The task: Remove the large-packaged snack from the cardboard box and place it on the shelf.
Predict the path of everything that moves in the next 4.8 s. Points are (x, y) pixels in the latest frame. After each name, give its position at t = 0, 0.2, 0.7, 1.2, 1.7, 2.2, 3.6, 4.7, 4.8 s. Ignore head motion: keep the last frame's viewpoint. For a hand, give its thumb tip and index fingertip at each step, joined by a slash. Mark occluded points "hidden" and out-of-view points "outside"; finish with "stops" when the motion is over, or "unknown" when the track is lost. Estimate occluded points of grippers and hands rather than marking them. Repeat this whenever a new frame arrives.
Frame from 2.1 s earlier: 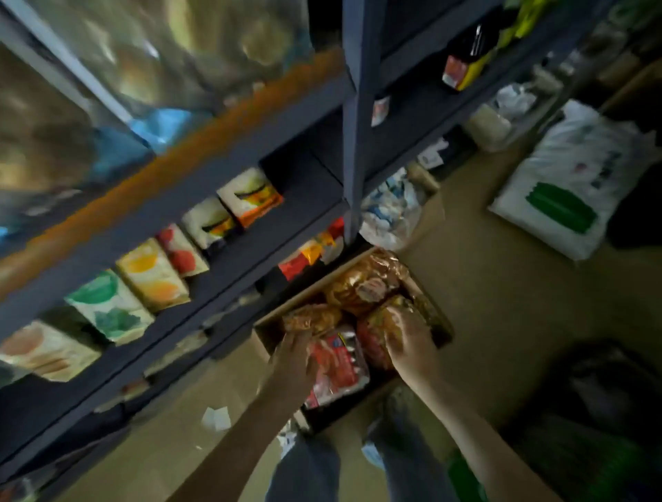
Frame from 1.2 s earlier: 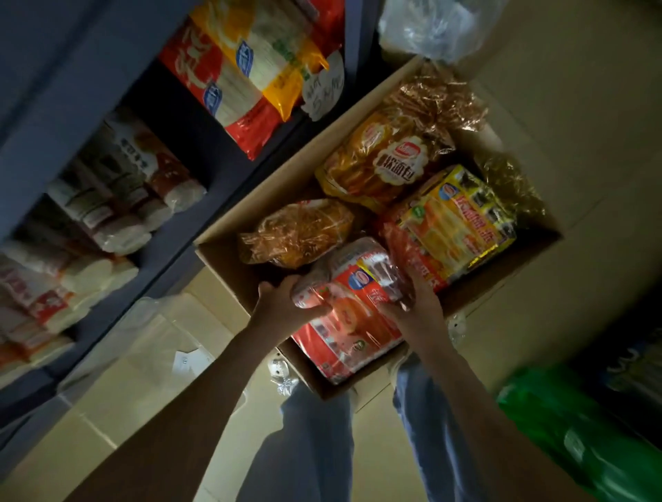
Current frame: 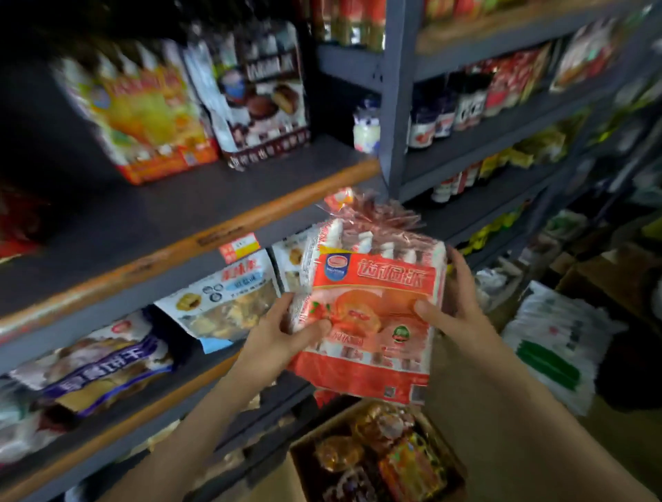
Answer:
red snack pie multipack: (370, 311) (357, 279) (220, 168) (136, 158) (145, 134) (164, 129) stops
brown and white chocolate pie multipack: (350, 486) (350, 486) (350, 486) (350, 486) (350, 486) (350, 486) (350, 486) (355, 500) (355, 493)
left hand: (335, 320)/(317, 296) (299, 318)/(278, 261) (126, 231)/(59, 171) (74, 193)/(30, 168) (46, 219)/(16, 150) (9, 257)/(3, 202) (362, 355)/(364, 334) outside/(350, 467) outside/(353, 466)
right hand: (410, 305)/(444, 246) (402, 292)/(447, 193) (244, 177)/(275, 92) (153, 161)/(163, 61) (147, 201)/(50, 119) (168, 190)/(80, 129) (380, 322)/(375, 309) (361, 500)/(372, 472) (362, 495)/(373, 467)

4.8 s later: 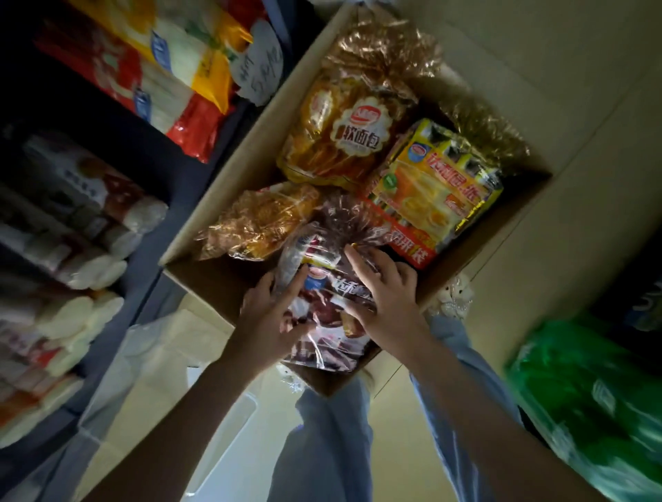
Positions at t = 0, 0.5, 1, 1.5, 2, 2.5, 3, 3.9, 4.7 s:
golden bag of soft bread: (262, 220) (262, 220) (262, 220) (262, 220) (262, 220) (262, 220) (262, 220) (262, 220) (282, 225)

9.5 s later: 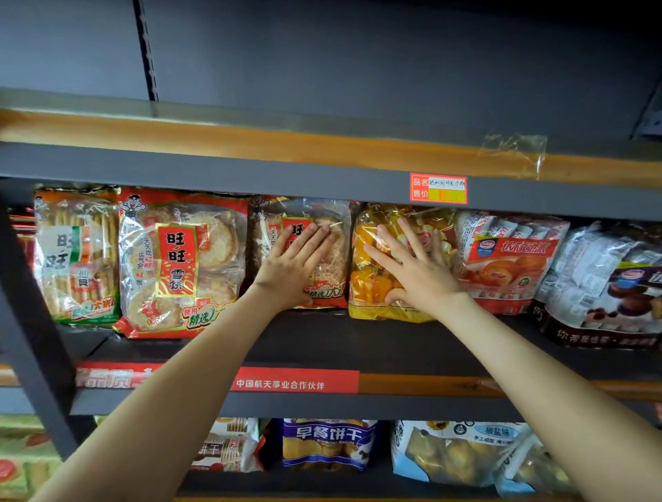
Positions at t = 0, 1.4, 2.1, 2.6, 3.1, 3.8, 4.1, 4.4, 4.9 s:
left hand: (311, 304)/(324, 234) (354, 278)/(361, 250) (344, 305)/(352, 246) (337, 303)/(347, 240) (364, 281)/(384, 243) outside outside outside outside
right hand: (388, 301)/(370, 240) (376, 316)/(371, 265) (370, 310)/(368, 238) (382, 307)/(381, 236) (410, 301)/(402, 246) outside outside outside outside

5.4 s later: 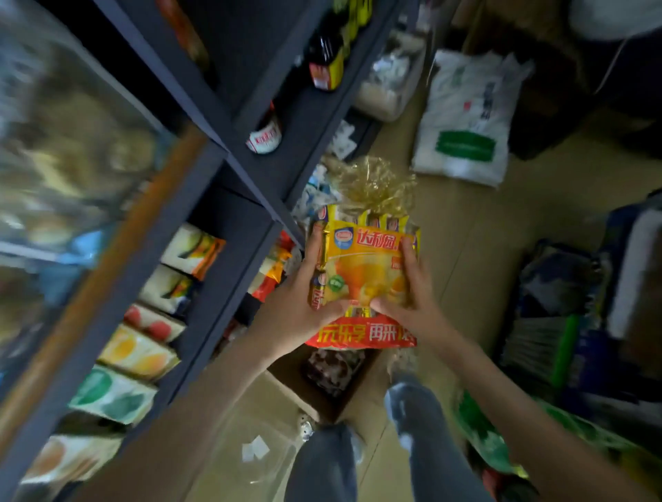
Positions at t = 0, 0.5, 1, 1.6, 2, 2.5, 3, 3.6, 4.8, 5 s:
brown and white chocolate pie multipack: (334, 370) (334, 370) (334, 370) (334, 370) (334, 370) (334, 370) (334, 370) (330, 359) (283, 169) hidden

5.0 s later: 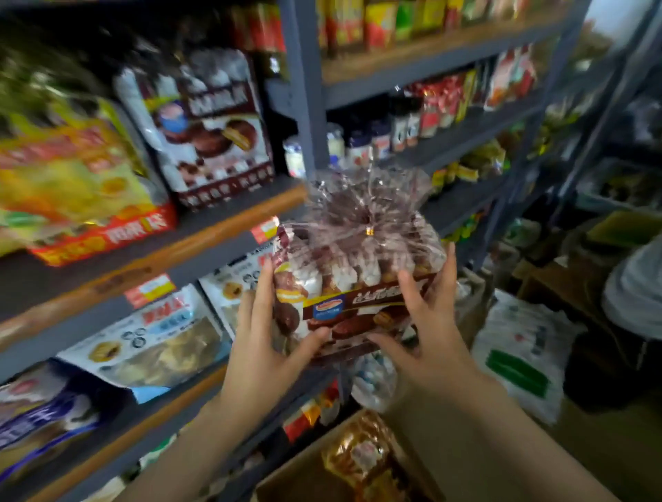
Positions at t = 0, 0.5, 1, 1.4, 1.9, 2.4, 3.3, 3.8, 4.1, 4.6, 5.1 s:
brown and white chocolate pie multipack: (357, 285) (177, 120) (198, 135) (183, 126) (198, 131) (202, 136) stops
golden bag of soft bread: (359, 450) (359, 450) (359, 450) (359, 450) (359, 450) (359, 450) (359, 450) (361, 453) (369, 440) (331, 331) outside
left hand: (329, 333)/(263, 257) (171, 218)/(65, 138) (177, 192)/(113, 131) (154, 214)/(107, 140) (123, 230)/(101, 145) (249, 287)/(241, 247) (344, 457)/(340, 431) (356, 460)/(344, 439) (363, 444)/(353, 418) (309, 341)/(286, 294) outside
right hand: (375, 330)/(406, 267) (238, 183)/(241, 103) (250, 173)/(242, 89) (157, 190)/(165, 79) (173, 178)/(198, 72) (249, 226)/(266, 176) (370, 482)/(388, 462) (351, 462)/(379, 439) (369, 463)/(399, 426) (349, 355)/(382, 290) outside

